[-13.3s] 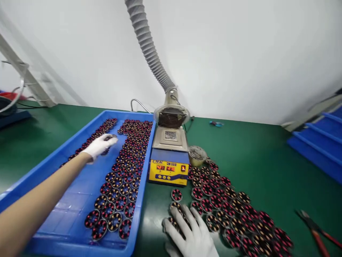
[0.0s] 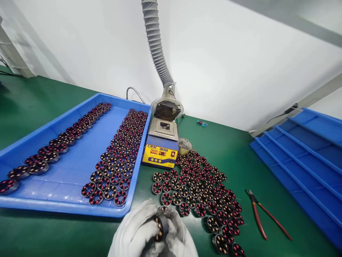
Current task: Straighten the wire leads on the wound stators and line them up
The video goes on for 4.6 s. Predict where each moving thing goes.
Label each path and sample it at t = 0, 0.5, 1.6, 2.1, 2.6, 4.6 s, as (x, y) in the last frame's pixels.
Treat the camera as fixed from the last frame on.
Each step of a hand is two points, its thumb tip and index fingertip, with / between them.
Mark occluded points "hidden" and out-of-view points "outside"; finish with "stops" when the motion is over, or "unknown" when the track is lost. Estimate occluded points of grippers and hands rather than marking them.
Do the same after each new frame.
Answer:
copper-wound ring stator: (160, 227) (164, 214) (165, 217) hidden hidden hidden
copper-wound ring stator: hidden hidden (212, 205) (191, 210) (168, 216) hidden
left hand: (155, 235)/(157, 224) (153, 212)/(169, 202) (158, 215)/(163, 206) (167, 222)/(171, 203) (170, 226)/(174, 195) (157, 204)/(155, 184)
right hand: (169, 222)/(166, 205) (159, 224)/(171, 202) (196, 196)/(197, 205) (165, 212)/(161, 192) (183, 208)/(167, 196) (170, 224)/(183, 208)

